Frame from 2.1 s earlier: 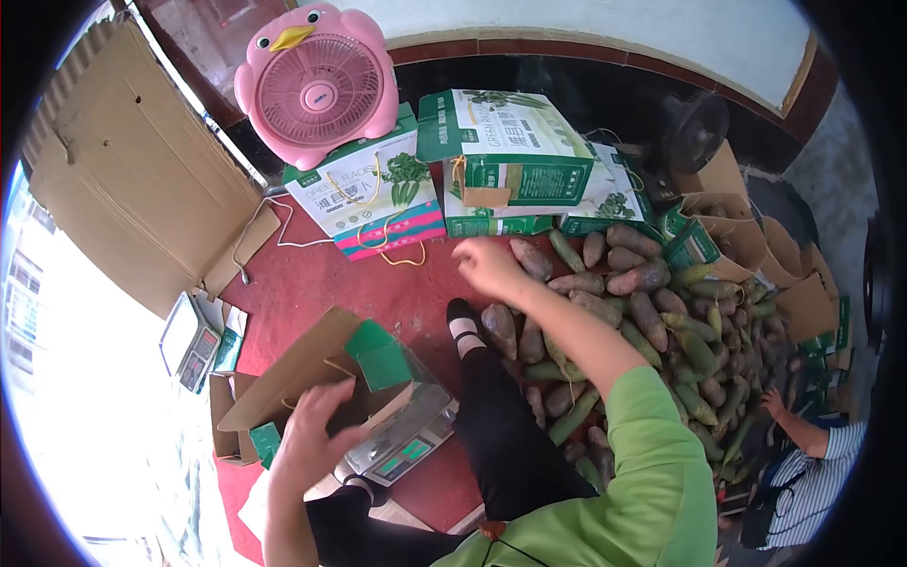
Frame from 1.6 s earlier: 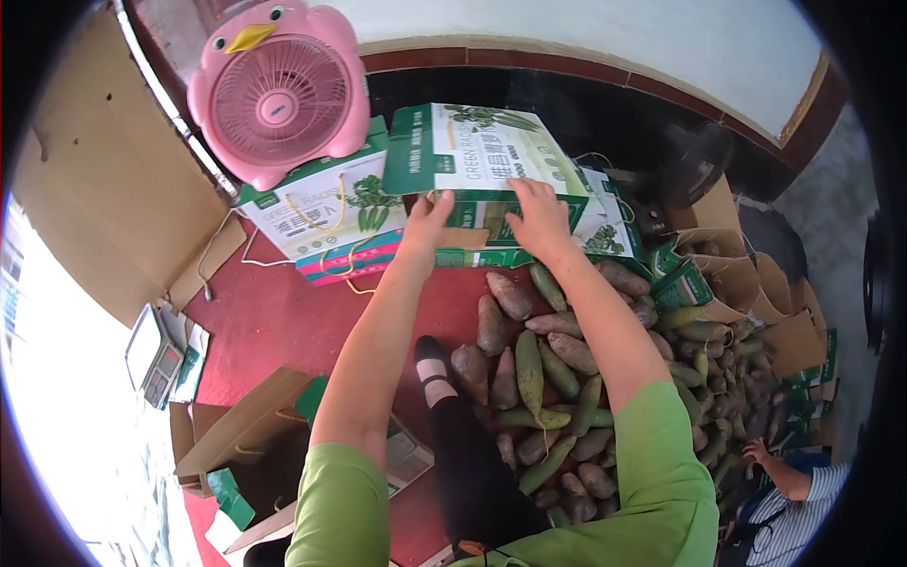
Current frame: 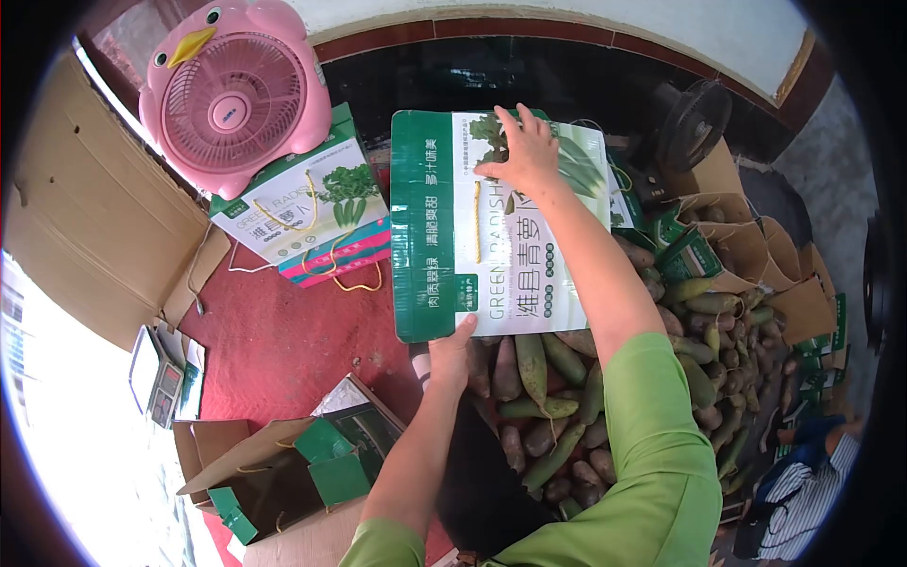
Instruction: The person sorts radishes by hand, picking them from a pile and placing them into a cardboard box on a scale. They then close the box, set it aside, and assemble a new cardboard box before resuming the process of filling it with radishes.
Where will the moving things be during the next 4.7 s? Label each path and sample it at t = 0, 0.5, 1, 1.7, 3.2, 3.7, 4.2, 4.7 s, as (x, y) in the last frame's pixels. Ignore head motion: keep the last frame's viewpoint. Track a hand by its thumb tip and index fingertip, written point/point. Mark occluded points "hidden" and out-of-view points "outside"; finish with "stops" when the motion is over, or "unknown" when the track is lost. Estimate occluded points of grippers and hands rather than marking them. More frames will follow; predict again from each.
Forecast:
green and white printed radish carton: (500, 224) (501, 219) (487, 152) (420, 301) stops
green radish with long root: (531, 367) (531, 367) (531, 367) (531, 367) (533, 353) (532, 343) (523, 426) (248, 551)
left hand: (475, 318)/(458, 300) (472, 311)/(457, 294) (422, 179)/(418, 178) (241, 534)/(212, 480) (305, 564)/(299, 546) (301, 564)/(295, 549) (298, 566)/(296, 555) (299, 566)/(297, 558)
right hand: (481, 167)/(499, 111) (482, 174)/(503, 121) (509, 247)/(510, 223) (527, 393)/(525, 382) (547, 434)/(554, 428) (575, 373)/(574, 372) (542, 436)/(531, 445) outside

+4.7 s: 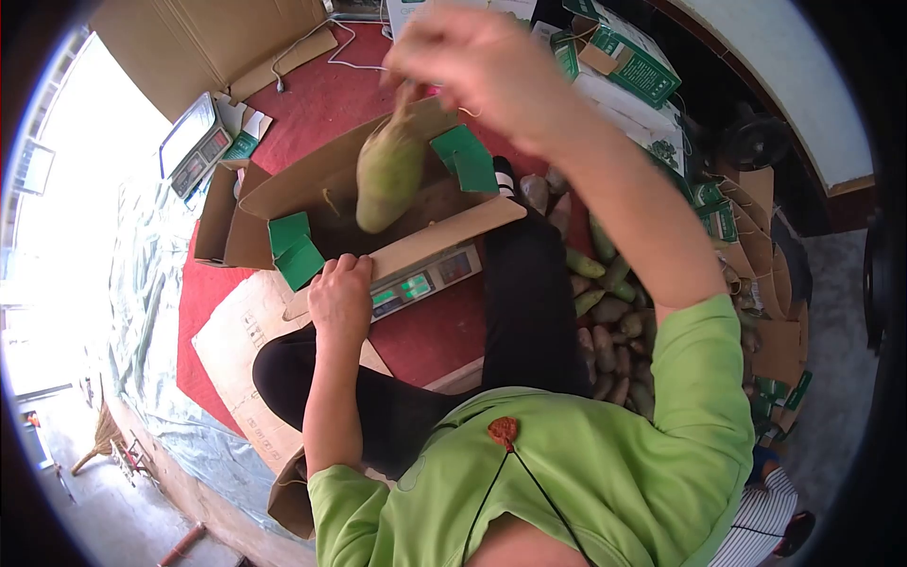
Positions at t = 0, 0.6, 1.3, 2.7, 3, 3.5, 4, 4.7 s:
green radish with long root: (388, 173) (352, 247) hidden hidden hidden hidden hidden hidden
long green radish: (588, 301) (588, 301) (588, 301) (594, 175) (435, 99) hidden hidden hidden
right hand: (399, 59)/(395, 76) (355, 224)/(358, 213) (598, 265)/(596, 264) (587, 192)/(605, 159) (441, 154)/(441, 91) (404, 207)/(396, 179) (624, 230)/(626, 228) (611, 271)/(622, 278)

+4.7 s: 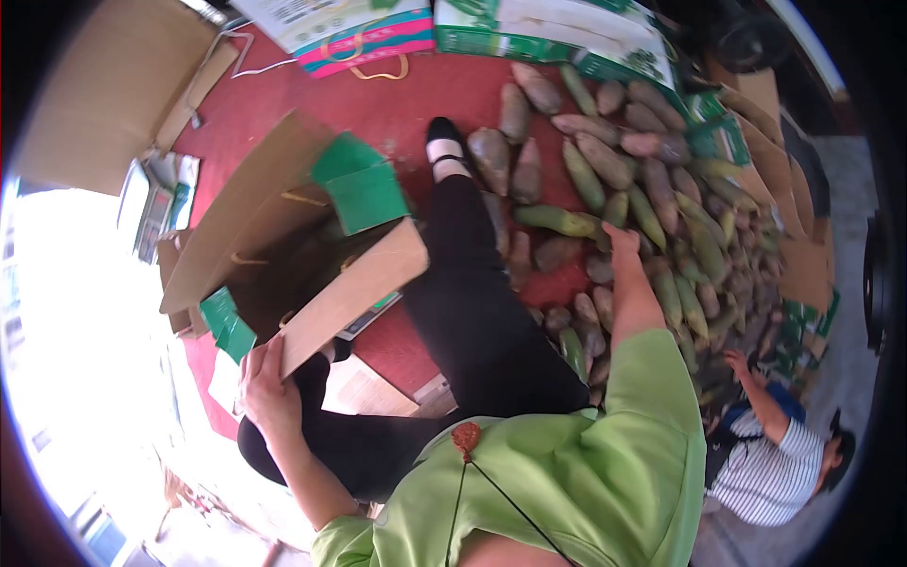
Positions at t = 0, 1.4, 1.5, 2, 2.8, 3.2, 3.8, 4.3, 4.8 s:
short green radish: (614, 215) (241, 319) hidden hidden hidden hidden hidden hidden hidden
curved yellowish-green radish: (556, 220) (556, 220) (556, 220) (556, 220) (556, 220) (549, 216) (498, 120) (329, 242) hidden
right hand: (603, 222)/(618, 225) (261, 285)/(243, 222) (254, 272)/(243, 218) (582, 238)/(582, 232) (580, 219)/(586, 226) (566, 212)/(585, 218) (499, 154)/(546, 78) (270, 314)/(245, 287) (608, 245)/(606, 237)

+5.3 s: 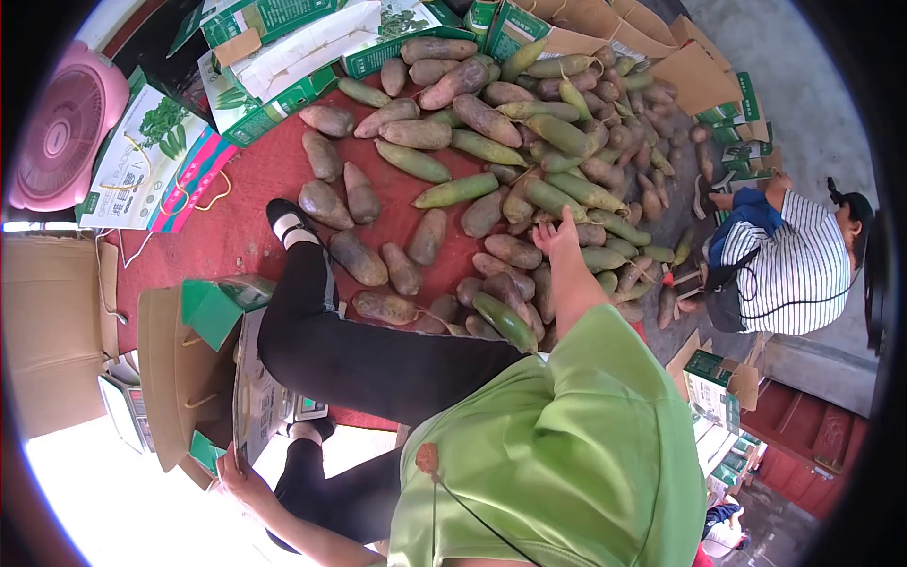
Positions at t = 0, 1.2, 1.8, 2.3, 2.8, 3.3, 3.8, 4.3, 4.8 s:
thick green radish: (554, 198) (435, 155) (159, 428) (202, 389) hidden hidden hidden hidden hidden
bright green tapered radish: (505, 320) (505, 320) (505, 320) (505, 320) (505, 320) (505, 320) (505, 320) (479, 309) (442, 252)
left hand: (236, 453)/(231, 447) (252, 471)/(236, 448) (247, 464)/(234, 449) (246, 463)/(235, 447) stops
right hand: (565, 203)/(556, 221) (431, 155)/(449, 139) (184, 423)/(143, 401) (175, 359)/(142, 332) (467, 234)/(465, 215) (551, 350)/(550, 341) (538, 359)/(535, 351) (517, 327)/(516, 322) (526, 301)/(528, 314)

